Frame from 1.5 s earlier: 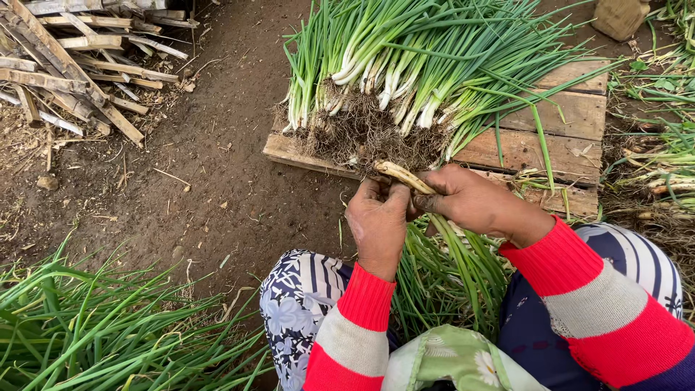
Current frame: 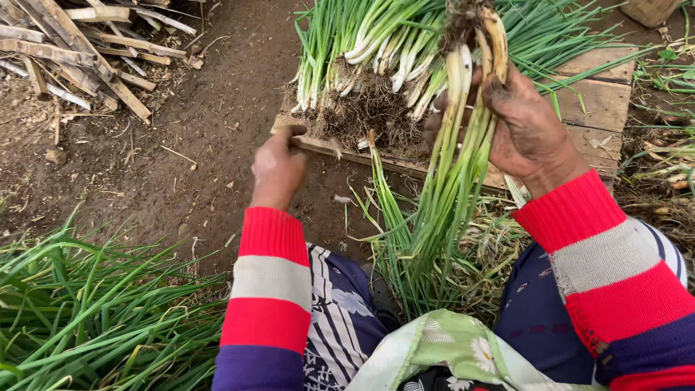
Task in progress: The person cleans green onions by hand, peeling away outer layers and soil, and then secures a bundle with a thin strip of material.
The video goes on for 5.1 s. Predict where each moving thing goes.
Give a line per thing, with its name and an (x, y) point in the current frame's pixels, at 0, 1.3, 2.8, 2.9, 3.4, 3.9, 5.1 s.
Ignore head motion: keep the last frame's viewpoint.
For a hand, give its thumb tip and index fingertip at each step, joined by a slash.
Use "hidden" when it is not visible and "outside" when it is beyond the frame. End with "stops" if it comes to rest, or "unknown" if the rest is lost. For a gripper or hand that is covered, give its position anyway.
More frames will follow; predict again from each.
large bunch of green onions: (462, 163) (446, 139) (409, 125) (403, 120) (423, 117) (439, 120) (436, 153)
left hand: (299, 160)/(306, 131) (451, 96)/(447, 90) (396, 80)/(404, 72) (382, 73)/(389, 64) (414, 98)/(417, 66) (439, 108)/(438, 63) (447, 136)/(451, 103)
right hand: (487, 95)/(475, 77) (450, 137)/(454, 132) (621, 54)/(606, 58) (575, 73)/(574, 77) (475, 116)/(457, 105) (452, 123)/(448, 116) (588, 42)/(597, 47)

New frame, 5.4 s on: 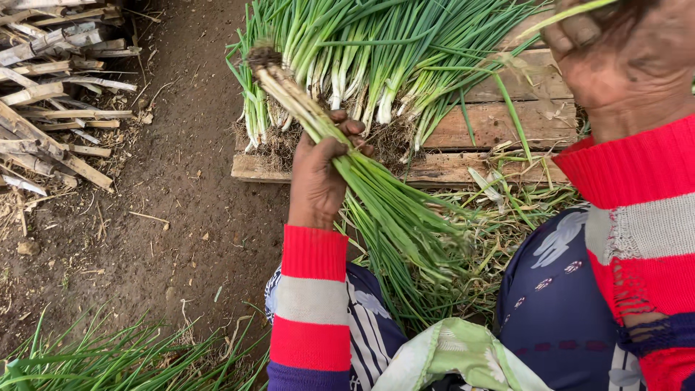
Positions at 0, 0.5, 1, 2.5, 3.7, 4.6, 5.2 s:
large bunch of green onions: (353, 165) (347, 157) (340, 158) (262, 130) (269, 123) (321, 138) (344, 118)
left hand: (348, 148)/(342, 119) (325, 143)/(310, 105) (324, 150)/(306, 99) (218, 102)/(190, 97) (215, 82)/(190, 78) (277, 88)/(236, 75) (313, 79)/(276, 52)
right hand: outside (411, 160)/(395, 167) (392, 164)/(395, 165) (409, 178)/(391, 172) (437, 123)/(437, 121) (530, 64)/(496, 92) (378, 165)/(372, 147)

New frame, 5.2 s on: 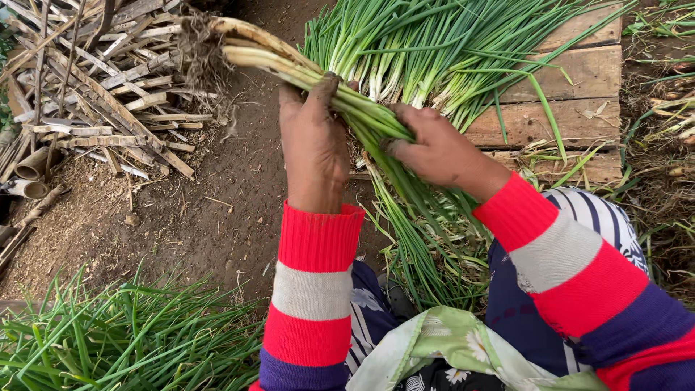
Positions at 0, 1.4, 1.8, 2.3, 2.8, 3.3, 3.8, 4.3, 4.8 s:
large bunch of green onions: (356, 109) (358, 155) (346, 148) (342, 150) (352, 142) (340, 137) (290, 102) (274, 100) (255, 77)
left hand: (329, 78)/(308, 61) (353, 117)/(355, 115) (320, 114)/(324, 111) (305, 124)/(307, 114) (325, 116)/(311, 129) (301, 106)/(277, 113) (228, 86)/(215, 94) (201, 71)/(211, 75) (176, 48)/(188, 56)
right hand: (385, 146)/(382, 133) (378, 148)/(386, 160) (366, 160)/(384, 167) (401, 137)/(409, 149) (387, 154)/(393, 149) (415, 150)/(422, 150) (361, 197)/(367, 170) (361, 222)/(365, 230) (393, 165)/(388, 151)

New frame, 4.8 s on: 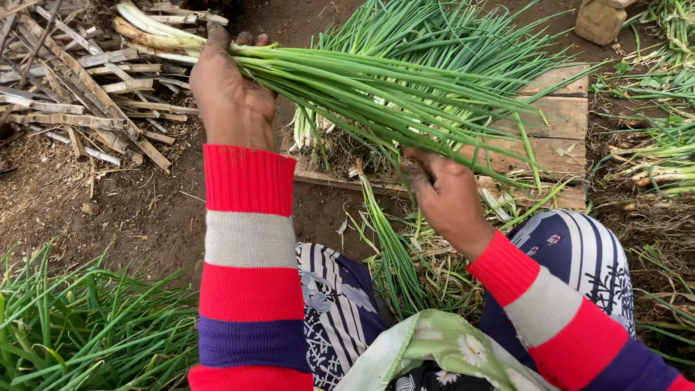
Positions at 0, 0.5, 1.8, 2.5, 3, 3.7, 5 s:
large bunch of green onions: (288, 70) (316, 91) (267, 79) (229, 126) (278, 177) (318, 199) (428, 216)
left hand: (219, 27)/(228, 37) (257, 47)/(265, 57) (188, 43)/(192, 52) (171, 90)/(173, 91) (281, 133)/(273, 136) (338, 148)/(305, 142) (457, 188)/(439, 167)
right hand: (407, 169)/(402, 156) (391, 176)/(393, 184) (517, 152)/(499, 145) (424, 159)/(419, 157) (368, 212)/(384, 202) (336, 192)/(335, 188) (572, 50)/(578, 46)

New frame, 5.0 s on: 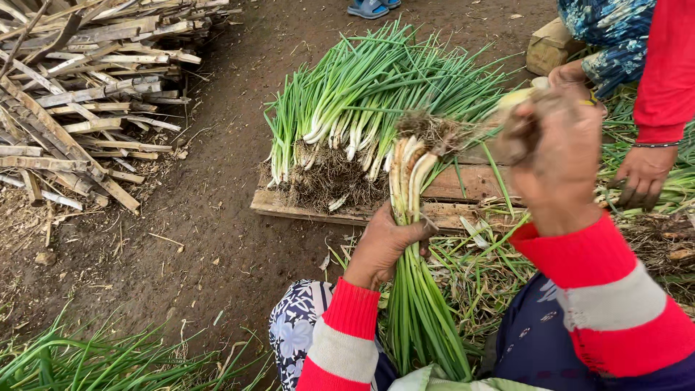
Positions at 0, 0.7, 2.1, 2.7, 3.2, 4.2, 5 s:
large bunch of green onions: (410, 255) (424, 246) (428, 241) (408, 247) (411, 252) (400, 266) (413, 258)
left hand: (437, 227)/(417, 205) (435, 224)/(423, 193) (431, 211)/(436, 192) (413, 216)/(408, 194) (428, 216)/(421, 200) (412, 247)/(415, 221) (443, 217)/(410, 201)
right hand: (528, 101)/(534, 99) (497, 140)/(491, 137) (435, 178)/(429, 182) (464, 173)/(460, 169) (437, 183)/(458, 206) (451, 241)/(460, 247) (453, 193)/(449, 178)

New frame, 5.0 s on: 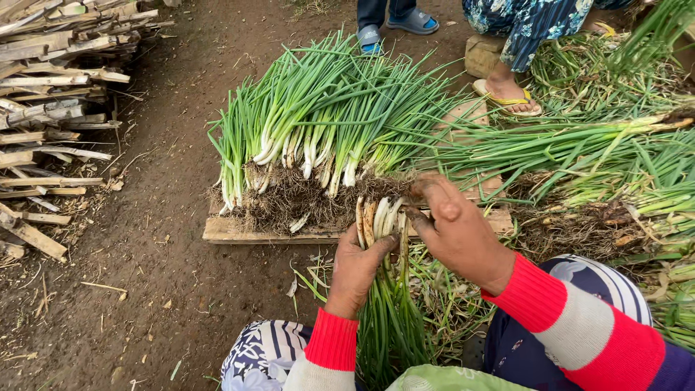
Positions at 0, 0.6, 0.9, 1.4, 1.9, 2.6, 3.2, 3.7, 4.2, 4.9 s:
large bunch of green onions: (386, 282) (392, 268) (385, 279) (363, 293) (344, 296) hidden hidden (330, 152) (335, 164) (304, 136)
left hand: (410, 236)/(374, 219) (408, 243)/(402, 225) (397, 246)/(399, 230) (383, 268)/(392, 247) (346, 267)/(344, 224) unknown
right hand: (418, 211)/(412, 196) (417, 218)/(420, 221) (413, 223)/(424, 219) (407, 234)/(428, 237) (441, 239)/(426, 232) (472, 131)/(466, 138) (450, 130)/(442, 129) (402, 173)/(387, 166) (407, 191)/(404, 182) (392, 205)/(384, 199)

